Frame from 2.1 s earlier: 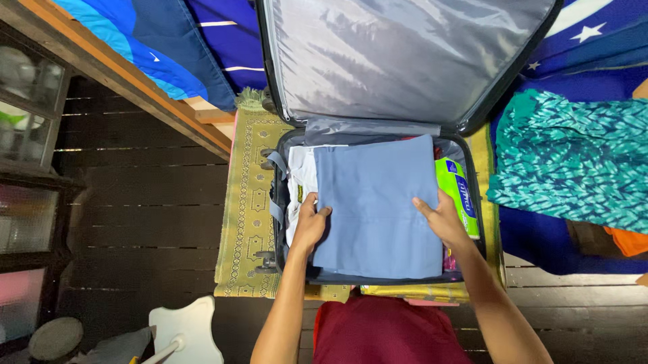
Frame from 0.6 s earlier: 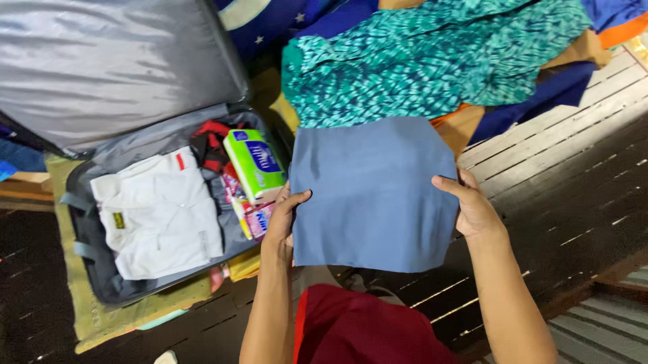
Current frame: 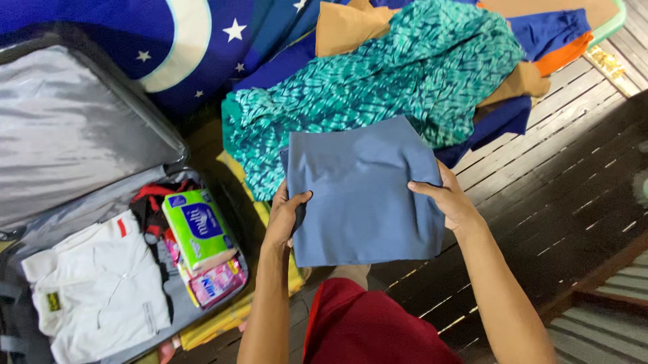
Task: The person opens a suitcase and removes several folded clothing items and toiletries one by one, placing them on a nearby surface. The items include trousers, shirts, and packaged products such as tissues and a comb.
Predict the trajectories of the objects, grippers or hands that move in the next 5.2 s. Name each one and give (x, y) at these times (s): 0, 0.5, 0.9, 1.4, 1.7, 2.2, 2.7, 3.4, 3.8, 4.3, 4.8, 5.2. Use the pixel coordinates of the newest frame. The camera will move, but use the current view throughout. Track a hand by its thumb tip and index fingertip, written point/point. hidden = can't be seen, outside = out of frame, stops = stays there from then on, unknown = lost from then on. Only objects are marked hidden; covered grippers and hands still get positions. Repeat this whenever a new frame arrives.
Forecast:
blue-grey trousers: (364, 192) (332, 132) (329, 138) (336, 120) (357, 125) (362, 124) (394, 100) (384, 111) (404, 99) (325, 106) stops
left hand: (309, 193)/(306, 171) (291, 134)/(281, 123) (304, 143)/(270, 127) (435, 36)/outside (484, 7)/outside (421, 59)/(398, 56) outside (461, 29)/(454, 13) (462, 29)/(451, 12) (432, 63)/(404, 48) (397, 162)/(362, 171) (372, 256)/(345, 268)
right hand: (409, 185)/(412, 153) (380, 101)/(383, 80) (369, 97)/(380, 88) (450, 7)/(428, 31) (464, 24)/(461, 25) (478, 16)/(477, 1) outside (518, 18)/(508, 9) outside (461, 48)/(451, 17) (430, 93)/(413, 69) (374, 200)/(348, 191)

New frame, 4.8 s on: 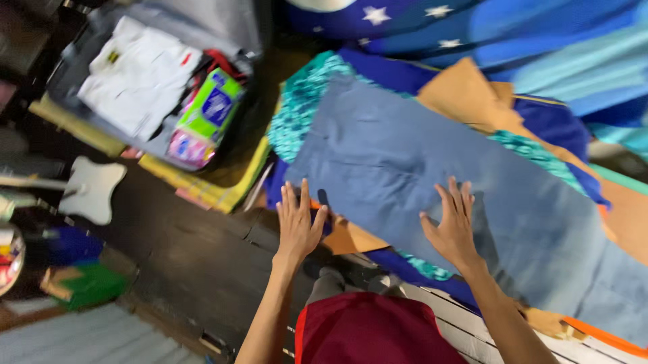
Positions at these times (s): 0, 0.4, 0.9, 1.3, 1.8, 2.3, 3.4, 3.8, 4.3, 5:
white shirt: (140, 78) (140, 78) (140, 78) (140, 78) (140, 78) (162, 43) (135, 48) (149, 43) (177, 87) (246, 179)
left hand: (325, 208)/(302, 180) (232, 217)/(214, 199) (163, 173)/(154, 161) (135, 118)/(126, 105) (111, 66)/(107, 54) (120, 49)/(124, 39) outside (101, 7)/(124, 7) (129, 41)/(153, 34) (202, 123)/(225, 109)
right hand: (422, 215)/(438, 186) (278, 200)/(273, 174) (197, 154)/(191, 136) (169, 117)/(168, 104) (173, 69)/(180, 60) (193, 72)/(210, 67) (178, 46)/(181, 47) (195, 52)/(205, 51) (222, 109)/(234, 103) (276, 196)/(289, 183)

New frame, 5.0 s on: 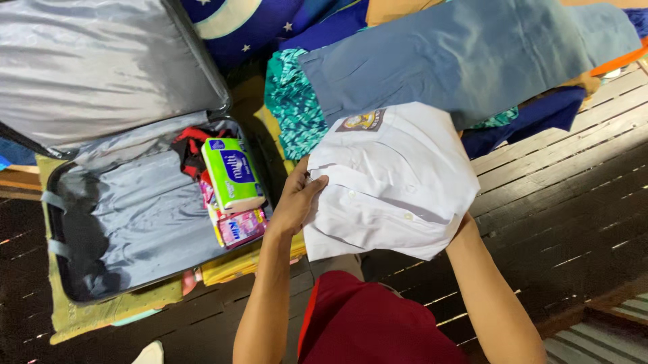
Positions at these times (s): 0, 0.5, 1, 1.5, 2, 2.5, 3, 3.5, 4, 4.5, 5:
white shirt: (390, 184) (454, 144) (460, 90) (434, 99) (448, 96) (449, 92) (440, 85) (433, 85) (412, 78) stops
left hand: (327, 178)/(326, 152) (416, 93)/(415, 71) (467, 58)/(460, 20) (505, 21)/outside (405, 52)/(393, 32) (474, 53)/(465, 25) (347, 98)/(341, 92) (439, 66)/(428, 43) (387, 137)/(368, 122) (381, 176)/(370, 164) (302, 266)/(287, 256)
right hand: (415, 174)/(399, 164) (505, 95)/(491, 83) (513, 68)/(506, 59) (491, 59)/(482, 47) (568, 12)/(561, 2) (558, 19)/(557, 3) outside (512, 17)/outside (499, 36)/(504, 11) (424, 129)/(419, 126) (329, 211)/(319, 207)

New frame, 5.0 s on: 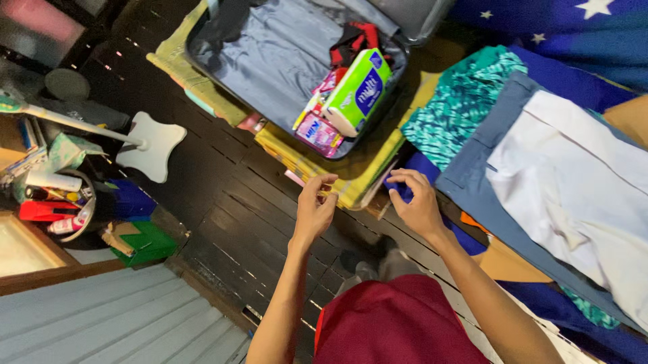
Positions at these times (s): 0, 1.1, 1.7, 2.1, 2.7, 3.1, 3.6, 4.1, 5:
green tissue pack: (358, 92) (367, 59) (311, 15) (350, 42) (446, 162) (512, 252) (600, 279) outside outside
left hand: (333, 193)/(335, 176) (352, 71)/(340, 46) (293, 24)/(302, 14) (314, 36)/(340, 24) (403, 150)/(423, 151) (464, 240)/(477, 234) (534, 249)/(547, 251) (635, 266)/outside outside
right hand: (394, 191)/(392, 181) (364, 84)/(375, 65) (357, 66)/(369, 58) (336, 63)/(358, 56) (429, 182)/(450, 177) (468, 273)/(482, 263) (544, 292)/(554, 287) (647, 312)/outside outside

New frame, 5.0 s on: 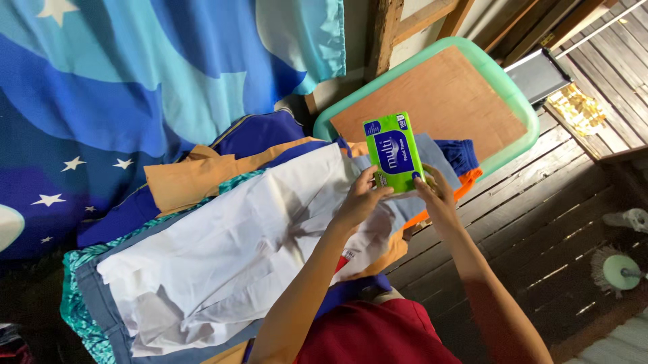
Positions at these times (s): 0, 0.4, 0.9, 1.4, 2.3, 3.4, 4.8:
green tissue pack: (394, 154) (395, 132) (383, 117) (325, 188) hidden hidden hidden
left hand: (389, 189)/(381, 167) (402, 179)/(396, 164) (348, 207)/(346, 194) (227, 350)/(222, 340) outside outside outside
right hand: (418, 180)/(419, 166) (405, 172)/(424, 148) (396, 154)/(406, 127) (259, 297)/(249, 290) outside outside outside

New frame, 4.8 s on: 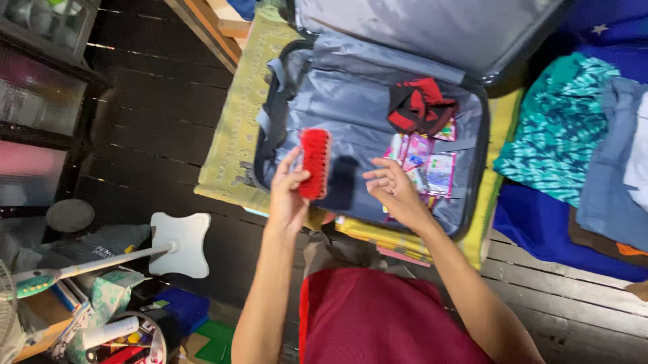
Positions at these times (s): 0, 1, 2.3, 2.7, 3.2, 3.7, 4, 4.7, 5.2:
red scrub brush: (314, 163) (251, 98) (263, 83) stops
dark suitcase with grey lining: (390, 76) (390, 76) (411, 87) (410, 90) (417, 89) (424, 84) (419, 86) (428, 70) (437, 54)
left hand: (305, 174)/(299, 148) (255, 111)/(245, 90) (289, 119)/(302, 98) (296, 122)/(303, 93) (324, 65)/(297, 62) outside outside/(327, 1) outside outside
right hand: (370, 189)/(371, 163) (291, 128)/(291, 114) (493, 167)/(506, 171) (490, 175)/(506, 179) (513, 120)/(548, 110) (565, 43)/(572, 43) (578, 31)/(565, 38) (616, 17)/(603, 30) outside

